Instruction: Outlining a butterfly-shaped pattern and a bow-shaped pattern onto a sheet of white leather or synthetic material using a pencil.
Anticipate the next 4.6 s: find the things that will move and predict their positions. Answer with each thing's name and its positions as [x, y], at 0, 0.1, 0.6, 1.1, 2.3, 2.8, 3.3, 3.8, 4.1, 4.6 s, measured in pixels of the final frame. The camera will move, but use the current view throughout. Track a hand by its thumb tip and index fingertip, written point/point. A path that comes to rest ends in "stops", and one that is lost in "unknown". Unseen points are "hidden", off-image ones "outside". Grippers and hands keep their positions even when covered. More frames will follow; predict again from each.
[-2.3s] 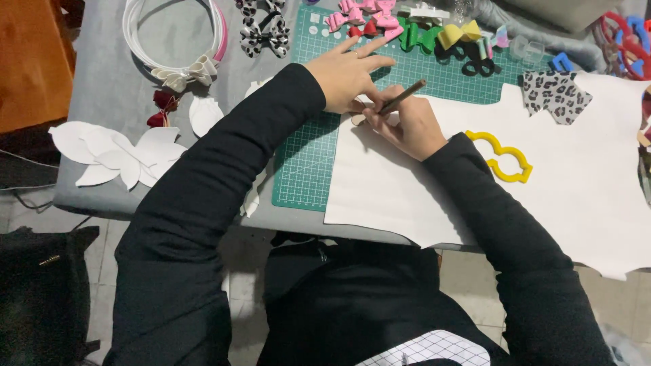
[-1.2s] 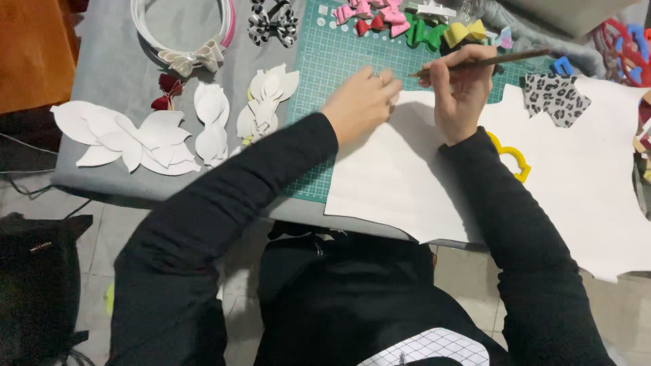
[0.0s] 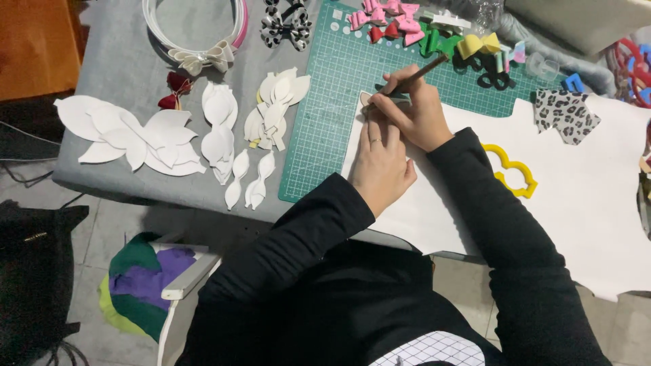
brown pencil: [407, 81] [407, 82] [402, 74] [435, 59] [458, 117] [462, 201] [436, 171] [431, 157] stops
tan butterfly-shaped template: [374, 108] [374, 108] [374, 108] [374, 108] [390, 98] [375, 195] [376, 139] stops
left hand: [410, 162]/[387, 133] [410, 162]/[387, 132] [411, 160]/[389, 133] [413, 156]/[393, 122] [377, 113]/[372, 78] [371, 199]/[372, 186] [377, 141]/[358, 112] [374, 159]/[361, 123] [371, 153]/[362, 129] [372, 153]/[364, 129]
right hand: [377, 98]/[391, 87] [377, 95]/[392, 85] [374, 86]/[390, 74] [403, 64]/[419, 56] [437, 105]/[432, 88] [434, 181]/[425, 170] [405, 165]/[412, 143] [390, 160]/[417, 130] stops

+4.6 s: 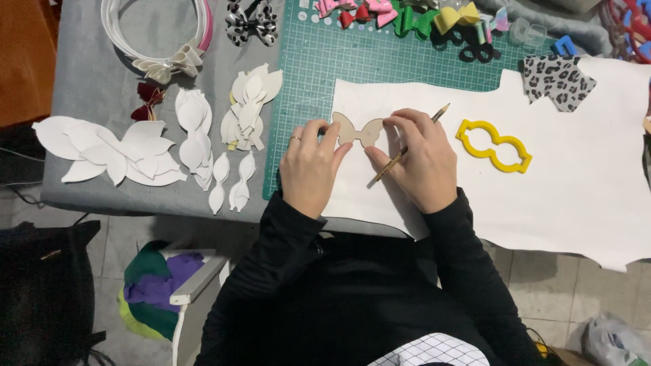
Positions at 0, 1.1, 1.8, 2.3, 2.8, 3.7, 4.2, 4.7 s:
brown pencil: [408, 146] [462, 97] [428, 98] [390, 112] [378, 96] [371, 98] [368, 102] [367, 112]
left hand: [349, 148]/[337, 125] [388, 166]/[367, 128] [389, 169]/[367, 130] [387, 171]/[364, 138] [388, 171]/[361, 141] [387, 170]/[359, 142] [387, 168]/[360, 158] [385, 169]/[361, 165]
right hand: [368, 151]/[390, 122] [431, 95]/[427, 88] [400, 103]/[418, 94] [367, 123]/[381, 111] [353, 109]/[368, 97] [341, 106]/[356, 97] [340, 111]/[356, 100] [342, 122]/[354, 109]

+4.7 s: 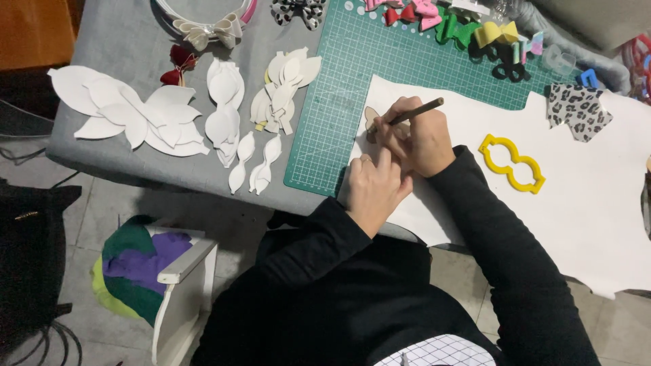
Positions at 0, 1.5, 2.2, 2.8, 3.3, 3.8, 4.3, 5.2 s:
brown pencil: [407, 116] [467, 108] [455, 120] [445, 131] [442, 134] [424, 142] [421, 139] [432, 147]
left hand: [408, 175]/[386, 168] [385, 131]/[398, 125] [387, 132]/[400, 125] [386, 131]/[401, 125] [387, 130]/[398, 127] [385, 132]/[407, 124] [375, 140]/[387, 136] [377, 136]/[387, 130]
right hand: [379, 123]/[395, 111] [438, 107]/[456, 103] [427, 118]/[445, 114] [416, 129]/[436, 123] [410, 135]/[429, 128] [396, 142]/[410, 133] [389, 143]/[404, 132] [398, 143]/[411, 146]

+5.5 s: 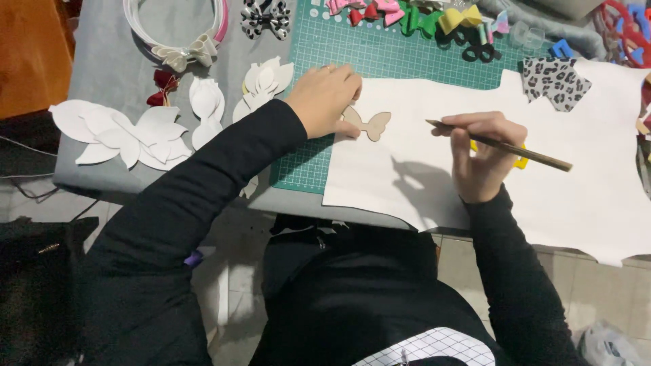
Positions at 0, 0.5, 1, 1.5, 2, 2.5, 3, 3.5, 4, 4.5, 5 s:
brown pencil: [498, 144] [489, 172] [445, 184] [423, 173] [411, 166] [409, 166] [409, 166] [409, 165] [414, 167] [444, 132] [422, 126]
tan butterfly-shaped template: [364, 126] [366, 126] [351, 195] [351, 159] stops
left hand: [357, 134]/[354, 101] [357, 135]/[351, 105] [344, 191]/[338, 183] [344, 153]/[330, 134] [345, 178]/[326, 141] [342, 168]/[331, 137] [343, 169]/[332, 137] [344, 177]/[336, 145] [383, 205]/[364, 157] stops
right hand: [450, 131]/[474, 126] [460, 149]/[474, 139] [424, 159]/[416, 150] [396, 161]/[395, 154] [361, 179]/[387, 143] [363, 176]/[387, 145] [362, 176]/[387, 146] [369, 169]/[385, 150] [396, 166]/[386, 146] [417, 131]/[417, 119] [400, 133]/[404, 124]

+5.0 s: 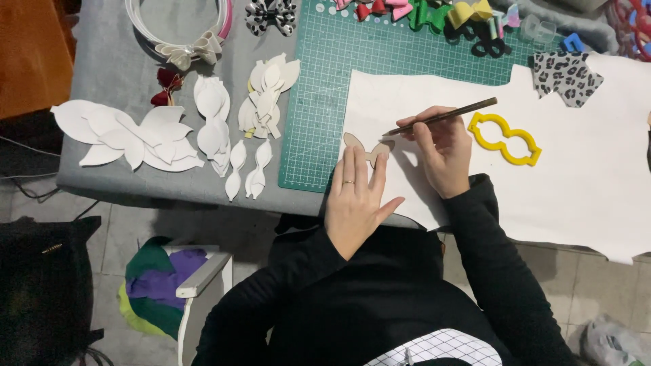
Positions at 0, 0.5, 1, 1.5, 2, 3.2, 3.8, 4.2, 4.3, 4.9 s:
brown pencil: [439, 118] [440, 118] [447, 126] [443, 127] [415, 139] [381, 116] [382, 119] [388, 126] [388, 125] [389, 133]
left hand: [403, 197]/[379, 150] [404, 199]/[380, 151] [406, 195]/[381, 150] [405, 195]/[381, 151] [406, 196]/[376, 157] [404, 196]/[375, 159] [403, 192]/[367, 171] [404, 192]/[365, 175] [404, 192]/[365, 174] [404, 193]/[366, 186]
right hand: [416, 126]/[421, 116] [415, 127]/[422, 117] [416, 126]/[434, 121] [414, 127]/[432, 122] [393, 140]/[403, 131] [358, 124]/[368, 113] [355, 127]/[367, 117] [360, 132]/[373, 123] [362, 132]/[373, 124] [364, 142]/[374, 133]

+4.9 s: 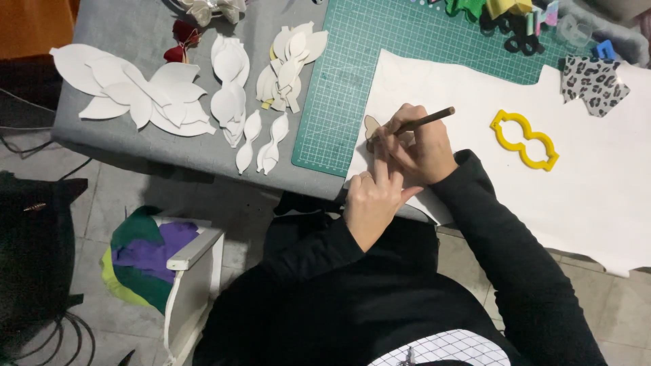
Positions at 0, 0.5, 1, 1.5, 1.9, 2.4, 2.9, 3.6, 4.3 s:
brown pencil: [413, 125] [411, 123] [496, 105] [469, 120] [466, 126] [455, 139] [448, 145] [438, 152] [423, 150]
left hand: [419, 189]/[381, 177] [417, 188]/[385, 180] [382, 140]/[380, 131] [380, 138]/[397, 131] [382, 139]/[401, 133] [384, 140]/[404, 132] [385, 140]/[402, 136] [385, 148]/[399, 141] [385, 151]/[412, 137]
right hand: [385, 132]/[398, 123] [380, 139]/[395, 129] [458, 106]/[478, 99] [438, 117]/[457, 114] [434, 121]/[452, 117] [424, 133]/[442, 128] [415, 140]/[435, 134] [405, 150]/[422, 142] [392, 148]/[407, 138]

